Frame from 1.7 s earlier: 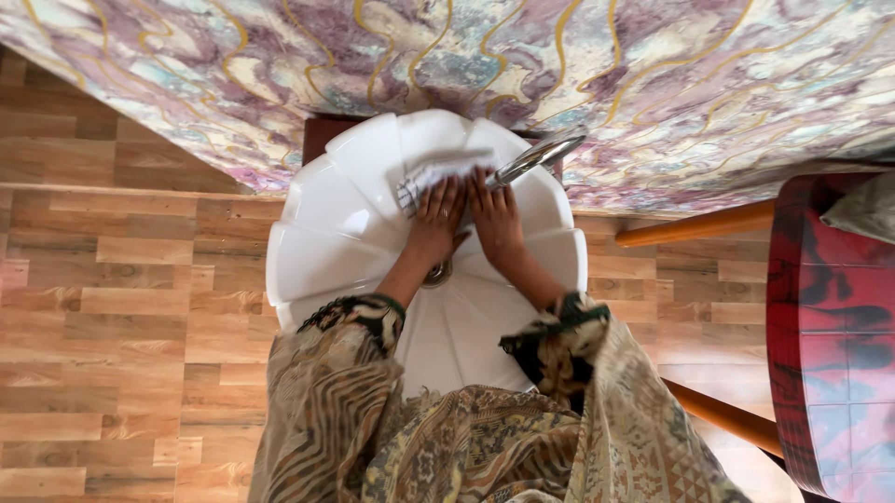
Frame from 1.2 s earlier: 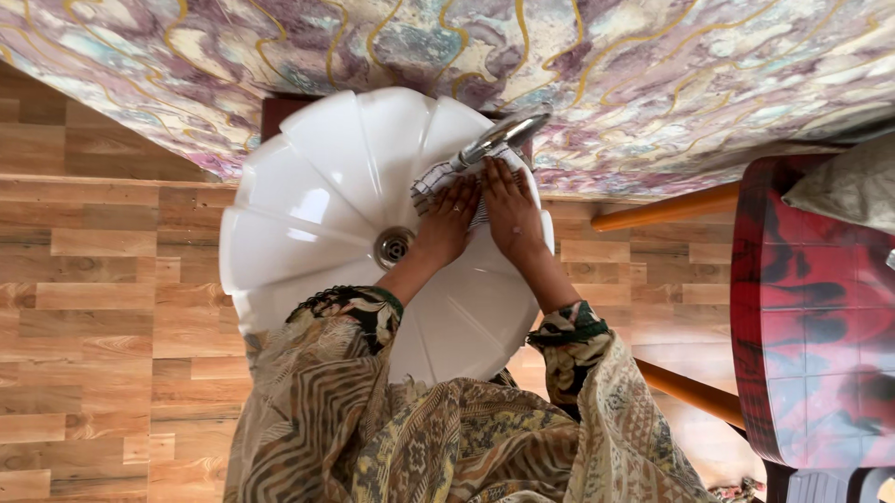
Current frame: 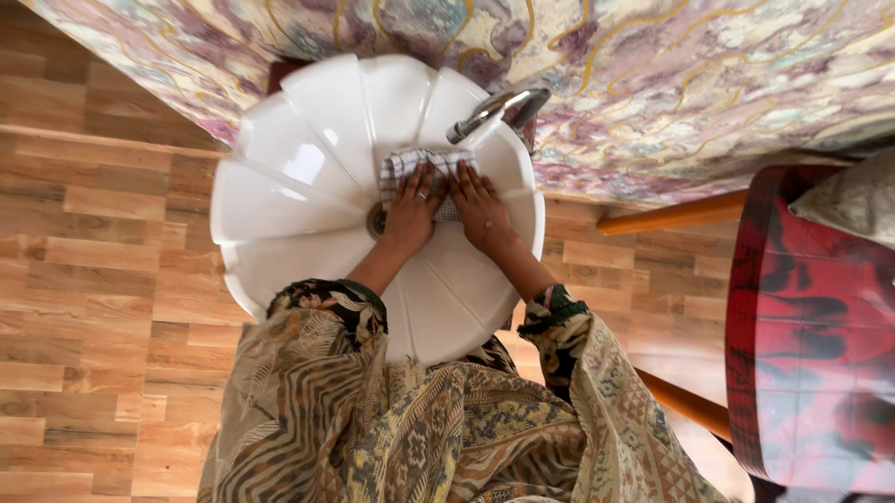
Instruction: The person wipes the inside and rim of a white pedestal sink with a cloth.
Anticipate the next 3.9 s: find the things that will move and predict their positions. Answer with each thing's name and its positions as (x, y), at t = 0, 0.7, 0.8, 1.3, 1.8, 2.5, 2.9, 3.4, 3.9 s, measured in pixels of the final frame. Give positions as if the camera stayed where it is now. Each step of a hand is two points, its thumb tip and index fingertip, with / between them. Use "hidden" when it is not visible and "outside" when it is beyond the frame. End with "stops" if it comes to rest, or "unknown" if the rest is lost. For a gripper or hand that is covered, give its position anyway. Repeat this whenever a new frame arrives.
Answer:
white checked cloth: (429, 182) (428, 195) (440, 191) (415, 202) (461, 211) (396, 313) (383, 249) (371, 241) (346, 291)
left hand: (428, 212)/(446, 180) (435, 219)/(442, 184) (445, 215)/(458, 181) (426, 219)/(430, 189) (469, 247)/(468, 214) (412, 354)/(410, 340) (405, 281)/(400, 255) (374, 286)/(390, 247) (364, 339)/(364, 289)
right hand: (469, 205)/(450, 171) (467, 212)/(453, 182) (474, 199)/(468, 173) (457, 220)/(439, 191) (480, 239)/(479, 215) (444, 344)/(430, 323) (425, 276)/(407, 252) (416, 277)/(397, 247) (396, 320)/(369, 292)

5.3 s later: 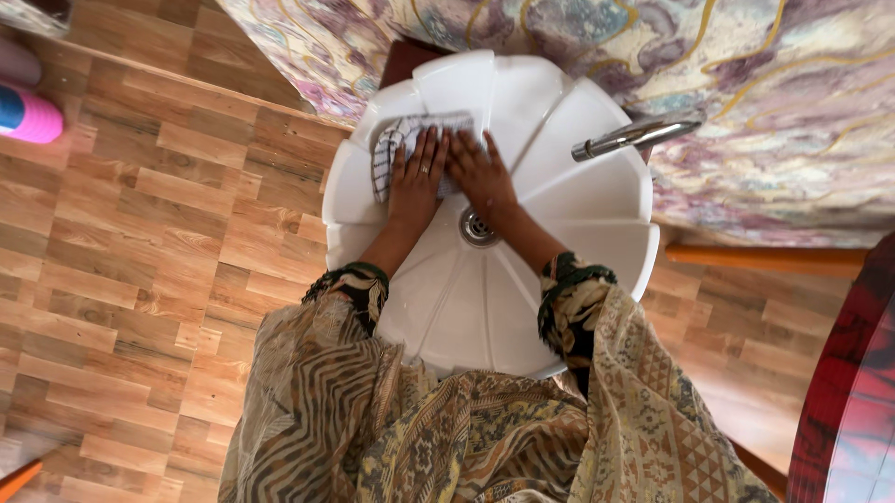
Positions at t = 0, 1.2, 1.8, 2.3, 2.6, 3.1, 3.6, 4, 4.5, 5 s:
white checked cloth: (424, 151) (457, 118) (489, 226) (523, 277) (504, 283) (485, 291) (447, 266) (421, 300) (454, 258) (484, 261)
left hand: (440, 192)/(443, 138) (482, 151)/(484, 112) (510, 262)/(510, 229) (537, 308)/(532, 286) (512, 315)/(509, 307) (487, 321)/(490, 307) (460, 301)/(457, 281) (441, 335)/(446, 327) (471, 292)/(467, 270) (489, 296)/(489, 266)
right hand: (470, 183)/(445, 149) (498, 130)/(511, 132) (513, 261)/(511, 213) (543, 308)/(545, 264) (527, 304)/(520, 290) (499, 312)/(494, 293) (478, 294)/(460, 262) (464, 323)/(443, 305) (480, 282)/(462, 254) (493, 286)/(490, 252)

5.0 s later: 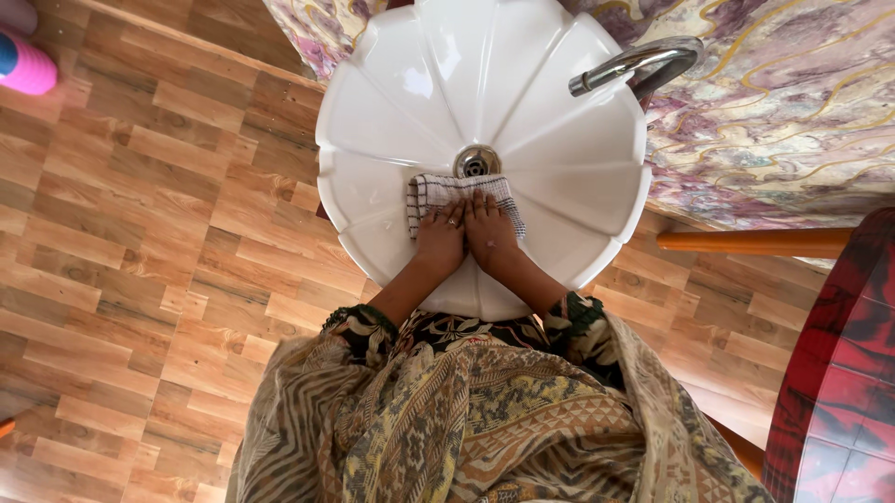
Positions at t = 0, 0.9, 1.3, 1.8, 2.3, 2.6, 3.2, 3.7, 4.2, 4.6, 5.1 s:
white checked cloth: (463, 205) (523, 230) (498, 208) (445, 196) (425, 215) (425, 209) (463, 107) (564, 125) (537, 132) (555, 113) (503, 180)
left hand: (467, 241)/(468, 211) (516, 266)/(529, 239) (495, 242)/(505, 217) (439, 241)/(442, 214) (436, 257)/(421, 226) (435, 254)/(423, 227) (465, 151)/(462, 112) (544, 149)/(561, 131) (519, 161)/(536, 137) (547, 161)/(553, 132) (500, 235)/(504, 199)
right hand: (471, 232)/(469, 196) (531, 253)/(529, 227) (515, 240)/(512, 205) (446, 236)/(450, 192) (438, 244)/(419, 208) (444, 246)/(424, 209) (486, 146)/(465, 96) (564, 145)/(577, 106) (538, 152)/(552, 120) (564, 140)/(562, 96) (505, 225)/(510, 180)

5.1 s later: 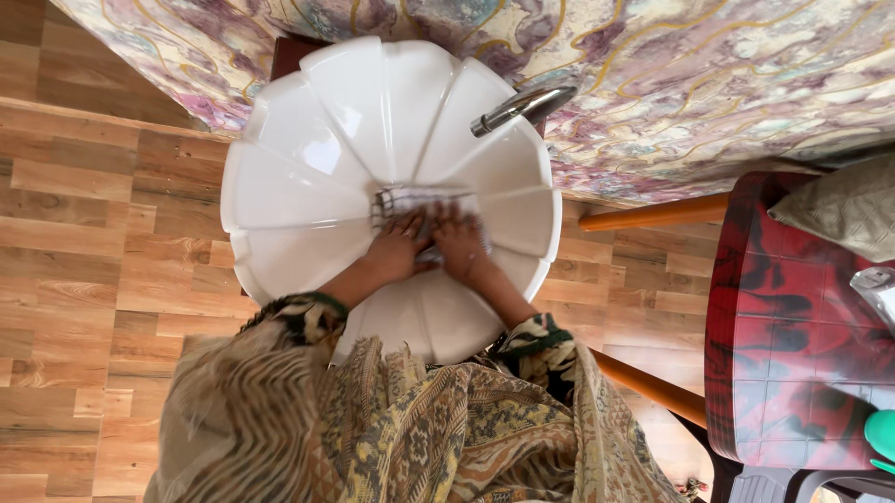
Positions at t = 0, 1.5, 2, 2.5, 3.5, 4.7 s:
white checked cloth: (428, 218) (414, 289) (389, 299) (357, 270) (373, 180) (357, 173)
left hand: (435, 270)/(433, 234) (429, 325)/(417, 314) (404, 340)/(390, 324) (381, 310)/(358, 280) (401, 224)/(381, 178) (365, 197)/(355, 171)
right hand: (438, 259)/(435, 217) (445, 322)/(422, 293) (418, 339)/(388, 300) (394, 304)/(360, 276) (408, 216)/(380, 174) (401, 202)/(363, 176)

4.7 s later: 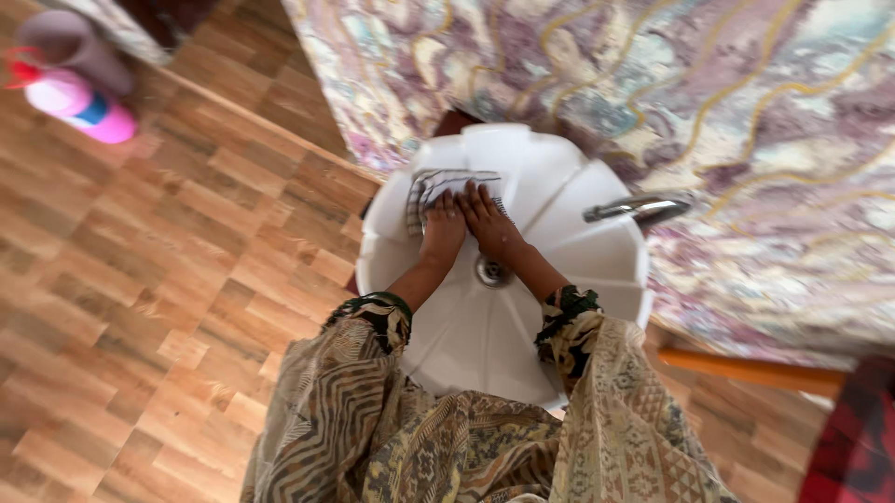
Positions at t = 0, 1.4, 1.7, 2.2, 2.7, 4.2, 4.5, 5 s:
white checked cloth: (454, 200) (450, 287) (456, 239) (471, 257) (496, 247) (498, 194) (494, 182) (478, 203)
left hand: (453, 222)/(453, 199) (458, 326)/(451, 300) (447, 271)/(456, 247) (458, 290)/(471, 266) (488, 275)/(495, 255) (486, 226)/(492, 200) (484, 210)/(490, 185) (466, 238)/(474, 215)
right hand: (481, 235)/(459, 202) (491, 326)/(458, 290) (479, 276)/(464, 241) (489, 291)/(478, 260) (509, 275)/(504, 248) (513, 219)/(509, 189) (506, 203)/(499, 173) (486, 247)/(482, 208)

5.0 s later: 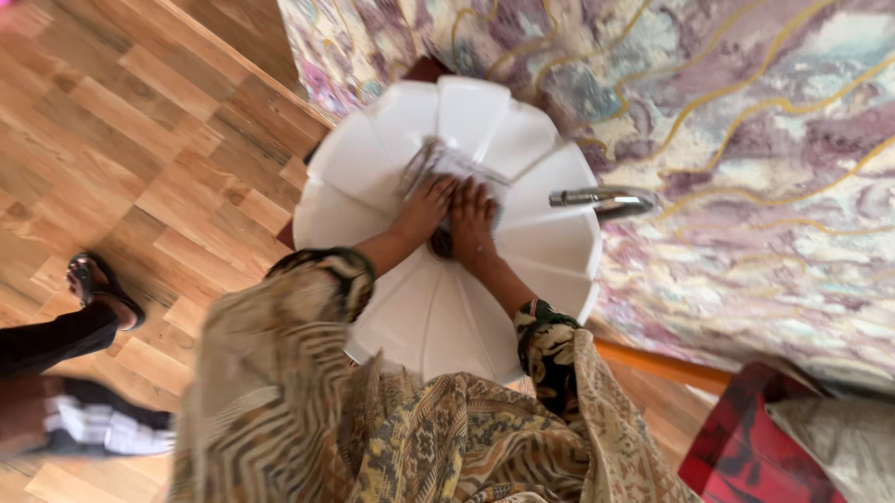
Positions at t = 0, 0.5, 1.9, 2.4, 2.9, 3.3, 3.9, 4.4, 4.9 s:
white checked cloth: (454, 179) (404, 201) (389, 274) (399, 278) (393, 262) (405, 243) (423, 251) (435, 228) (430, 224)
left hand: (437, 213)/(448, 190) (393, 241)/(397, 212) (395, 307)/(393, 267) (396, 309)/(398, 281) (406, 298)/(404, 270) (419, 277)/(413, 267) (423, 273)/(425, 261) (425, 257)/(438, 236) (429, 256)/(433, 225)
right hand: (457, 226)/(460, 185) (423, 257)/(406, 214) (392, 312)/(392, 270) (410, 324)/(407, 287) (426, 302)/(398, 270) (426, 281)/(411, 242) (437, 303)/(429, 275) (434, 262)/(439, 236) (445, 273)/(435, 239)

